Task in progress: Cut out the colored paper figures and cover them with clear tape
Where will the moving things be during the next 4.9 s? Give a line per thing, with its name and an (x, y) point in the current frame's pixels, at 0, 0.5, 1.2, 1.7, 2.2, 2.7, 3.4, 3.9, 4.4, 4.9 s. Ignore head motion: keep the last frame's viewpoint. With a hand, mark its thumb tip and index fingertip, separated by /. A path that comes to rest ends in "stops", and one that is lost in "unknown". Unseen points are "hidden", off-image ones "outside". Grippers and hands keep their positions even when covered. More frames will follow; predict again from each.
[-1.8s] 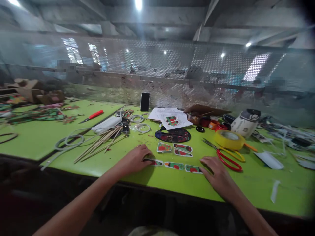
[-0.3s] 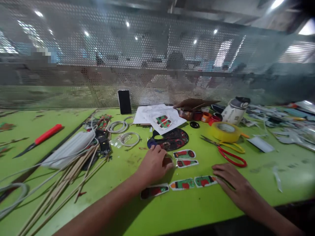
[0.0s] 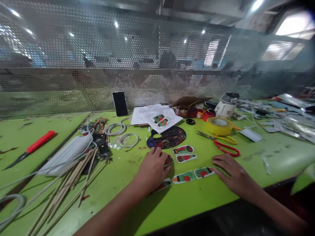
wide red and green paper cutout: (168, 159) (168, 159) (167, 156) (169, 152) (165, 159) (168, 161) (165, 160) stops
left hand: (170, 167)/(167, 160) (161, 162)/(165, 164) (159, 160)/(162, 161) (165, 160)/(166, 159) (154, 159)/(158, 165) (162, 158)/(170, 157) (155, 157)/(161, 164) (152, 153)/(158, 155) (160, 160)/(164, 152) (148, 141)/(146, 137)
right hand: (216, 170)/(212, 164) (218, 167)/(215, 163) (218, 168)/(215, 167) (187, 157)/(180, 153) (191, 157)/(189, 157) (193, 152)/(189, 154) (195, 148)/(192, 148) (200, 160)/(196, 164) (197, 151)/(190, 144) (205, 170)/(188, 144)

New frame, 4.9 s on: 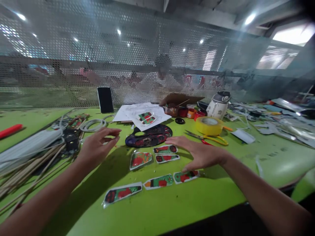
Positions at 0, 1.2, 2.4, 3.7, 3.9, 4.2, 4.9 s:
left hand: (121, 138)/(121, 133) (119, 138)/(120, 131) (114, 137)/(115, 126) (117, 147)/(126, 149) (119, 148)/(128, 151) (120, 149)/(128, 152) (126, 151)/(134, 152)
right hand: (184, 174)/(166, 142) (174, 184)/(160, 167) (170, 172)/(149, 172) (181, 146)/(175, 149) (181, 144)/(174, 144) (179, 143)/(174, 141) (183, 138)/(176, 138)

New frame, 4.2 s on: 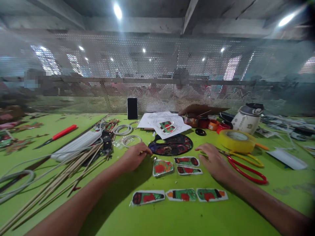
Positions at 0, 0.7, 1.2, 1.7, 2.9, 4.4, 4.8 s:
left hand: (145, 153)/(151, 156) (149, 155)/(156, 157) (151, 155)/(158, 157) (150, 154)/(156, 157) (150, 154)/(156, 157) (149, 184)/(161, 154) (151, 179)/(160, 159)
right hand: (201, 154)/(195, 152) (206, 150)/(197, 148) (205, 151)/(197, 150) (204, 151)/(197, 150) (204, 152)/(196, 148) (197, 164)/(187, 169) (201, 155)/(193, 159)

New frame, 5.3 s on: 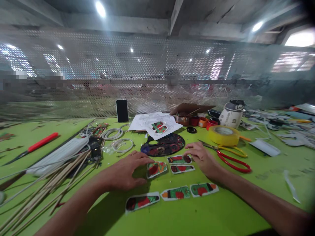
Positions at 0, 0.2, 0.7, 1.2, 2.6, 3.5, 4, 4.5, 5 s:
taped paper with two red and green figures: (159, 127) (159, 127) (159, 127) (159, 127) (160, 129) (156, 127) (149, 123) (159, 119) (160, 124)
white paper sheet with an animal drawing: (162, 128) (162, 128) (162, 128) (162, 128) (162, 133) (156, 132) (156, 133) (149, 124) (153, 115)
left hand: (145, 182)/(155, 163) (145, 182)/(155, 164) (147, 175)/(152, 164) (139, 135)/(139, 136) (157, 125)/(156, 123) (145, 127)/(145, 127) (151, 125)/(150, 123) (142, 121)/(147, 128) (145, 114)/(153, 114)
right hand: (191, 155)/(182, 158) (189, 165)/(173, 164) (194, 150)/(186, 151) (190, 151)/(184, 151) (168, 124)/(167, 121) (166, 130)/(166, 128) (151, 129)/(151, 125) (160, 116)/(158, 118) (166, 122)/(161, 121)

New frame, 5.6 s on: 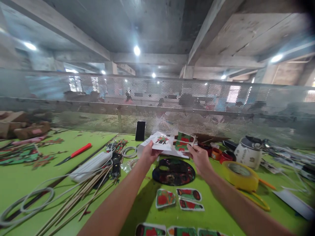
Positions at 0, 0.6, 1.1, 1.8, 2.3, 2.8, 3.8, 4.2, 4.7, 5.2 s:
taped paper with two red and green figures: (184, 142) (195, 154) (197, 163) (183, 182) (177, 182) (182, 202) (162, 168) (162, 169) (134, 152) outside
left hand: (153, 138)/(155, 138) (154, 138)/(156, 137) (160, 148)/(162, 150) (186, 190)/(182, 188) (179, 188)/(175, 186) (177, 189)/(173, 190) (161, 171)/(160, 166) (161, 169)/(160, 165) (142, 156)/(137, 149) outside/(130, 233)
right hand: (186, 145)/(190, 152) (200, 156)/(201, 155) (206, 161)/(205, 164) (187, 187)/(187, 177) (185, 174)/(185, 167) (186, 179)/(186, 172) (196, 168)/(192, 176) (194, 173)/(194, 176) (240, 198)/(233, 197) (238, 200)/(235, 193)

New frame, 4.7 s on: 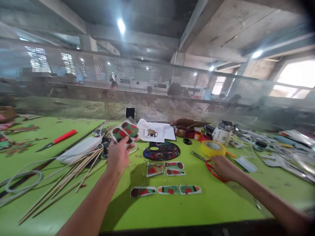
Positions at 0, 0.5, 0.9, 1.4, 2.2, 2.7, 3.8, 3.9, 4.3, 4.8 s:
scissors with red and yellow handles: (211, 165) (211, 165) (215, 162) outside outside outside outside outside outside outside
taped paper with two red and green figures: (125, 133) (125, 197) outside outside outside outside outside outside outside outside
left hand: (133, 136)/(128, 131) (127, 199)/(126, 191) outside outside outside outside outside outside outside outside
right hand: (211, 164)/(207, 164) (209, 166)/(208, 162) (211, 164)/(209, 158) outside outside outside outside outside outside outside

